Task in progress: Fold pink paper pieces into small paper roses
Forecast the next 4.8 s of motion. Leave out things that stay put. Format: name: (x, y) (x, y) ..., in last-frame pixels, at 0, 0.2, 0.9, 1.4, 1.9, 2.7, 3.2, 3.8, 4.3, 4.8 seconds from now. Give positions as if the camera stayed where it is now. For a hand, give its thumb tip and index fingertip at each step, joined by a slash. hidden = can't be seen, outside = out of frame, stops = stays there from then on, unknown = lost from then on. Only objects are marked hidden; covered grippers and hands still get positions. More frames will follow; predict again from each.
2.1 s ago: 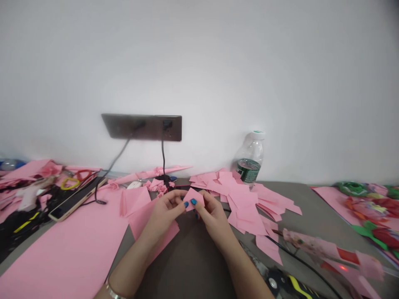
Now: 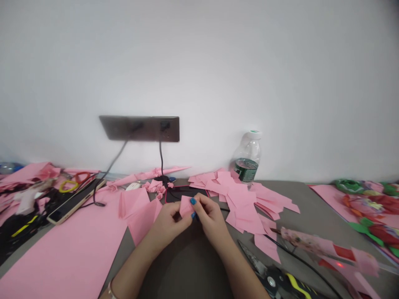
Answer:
small folded pink paper square: (186, 206) (184, 207) (193, 199) (189, 204) (188, 198) (182, 194) (181, 193) (186, 196) (181, 195) (182, 196)
left hand: (193, 213)/(181, 222) (192, 214)/(181, 222) (185, 200)/(196, 199) (188, 198)/(187, 202) (189, 199)/(184, 208) (179, 193)/(181, 186) (181, 193)/(183, 186) (187, 196)/(188, 192) (183, 193)/(180, 187) (186, 196)/(185, 191)
right hand: (191, 198)/(197, 212) (190, 199)/(196, 213) (187, 205)/(196, 203) (195, 197)/(194, 189) (192, 198)/(192, 196) (193, 199)/(187, 191) (190, 203)/(190, 193) (197, 201)/(196, 199) (191, 202)/(185, 199) (197, 197)/(196, 199)

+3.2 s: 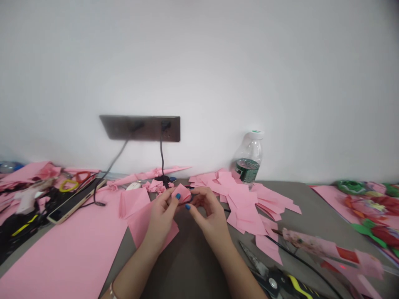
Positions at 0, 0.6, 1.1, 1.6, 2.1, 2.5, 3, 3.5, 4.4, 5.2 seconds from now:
small folded pink paper square: (182, 194) (186, 196) (182, 195) (183, 196) (186, 200) (183, 200) (181, 204) (179, 204) (189, 198) (188, 200)
left hand: (181, 193)/(183, 186) (188, 196)/(189, 192) (184, 193)/(180, 187) (187, 196)/(186, 192) (189, 201)/(189, 199) (188, 201)/(185, 197) (187, 199)/(186, 205) (184, 197)/(184, 204) (186, 199)/(187, 189) (180, 198)/(186, 188)
right hand: (191, 203)/(191, 194) (198, 202)/(197, 199) (192, 202)/(186, 199) (198, 197)/(197, 199) (195, 199)/(195, 205) (192, 200)/(192, 207) (189, 202)/(192, 214) (188, 203)/(191, 217) (191, 200)/(190, 207) (188, 205)/(184, 203)

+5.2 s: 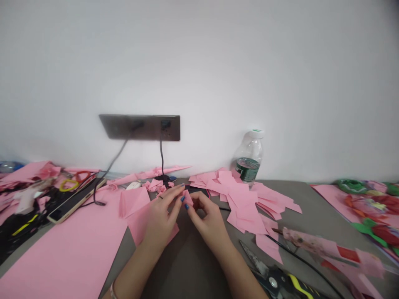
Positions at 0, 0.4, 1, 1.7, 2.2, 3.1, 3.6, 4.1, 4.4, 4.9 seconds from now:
left hand: (179, 198)/(185, 188) (182, 198)/(185, 189) (179, 197)/(186, 186) (178, 201)/(183, 185) (180, 198)/(182, 197) (187, 199)/(184, 194) (188, 199)/(184, 196) (187, 198)/(188, 202) (188, 201)/(188, 207) (188, 200)/(182, 211)
right hand: (188, 204)/(184, 203) (188, 205)/(183, 204) (187, 203)/(183, 202) (186, 208)/(182, 206) (185, 203)/(185, 199) (195, 195)/(191, 191) (191, 198)/(192, 203) (193, 196)/(194, 201) (193, 197)/(193, 202) (192, 197)/(193, 206)

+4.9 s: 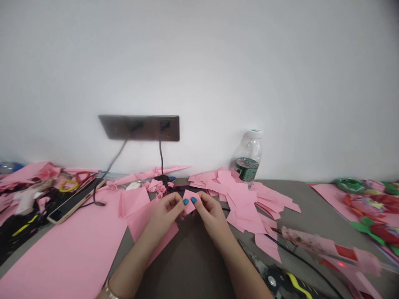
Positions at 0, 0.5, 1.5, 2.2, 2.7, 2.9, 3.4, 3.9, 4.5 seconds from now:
small folded pink paper square: (190, 201) (191, 203) (190, 200) (181, 194) (180, 198) (179, 197) (180, 200) stops
left hand: (187, 200)/(181, 211) (188, 199)/(183, 213) (191, 203)/(190, 216) (181, 194)/(181, 206) (179, 195)/(180, 203) (178, 192)/(181, 200) (182, 194)/(186, 196) stops
right hand: (191, 197)/(192, 206) (189, 199)/(191, 207) (195, 194)/(195, 206) (194, 202)/(186, 191) (192, 202)/(184, 193) (191, 202)/(184, 194) (193, 200)/(187, 199) (193, 204)/(185, 203) (193, 204)/(185, 202)

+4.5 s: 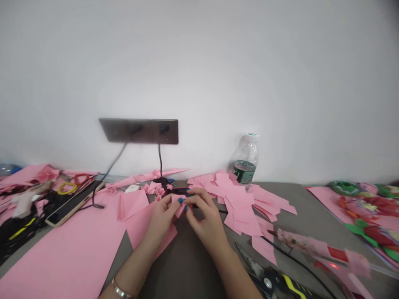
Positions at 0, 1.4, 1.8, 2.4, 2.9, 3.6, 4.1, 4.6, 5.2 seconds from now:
right hand: (191, 206)/(183, 204) (188, 199)/(184, 203) (192, 197)/(190, 201) (191, 197)/(191, 200) (190, 196)/(190, 201) (184, 198)/(187, 201) stops

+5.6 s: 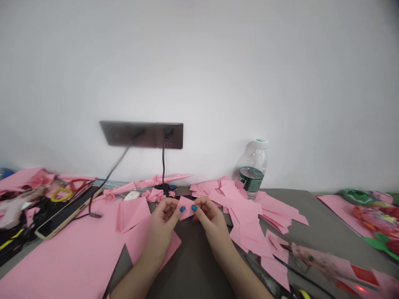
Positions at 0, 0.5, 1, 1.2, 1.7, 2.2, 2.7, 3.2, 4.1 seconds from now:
left hand: (185, 206)/(182, 205) (189, 214)/(188, 208) (186, 212)/(185, 208) (188, 214)/(185, 208) (182, 208)/(182, 212) (185, 208)/(183, 207) (185, 208)/(185, 204) (188, 210)/(189, 202) (191, 208)/(188, 220)

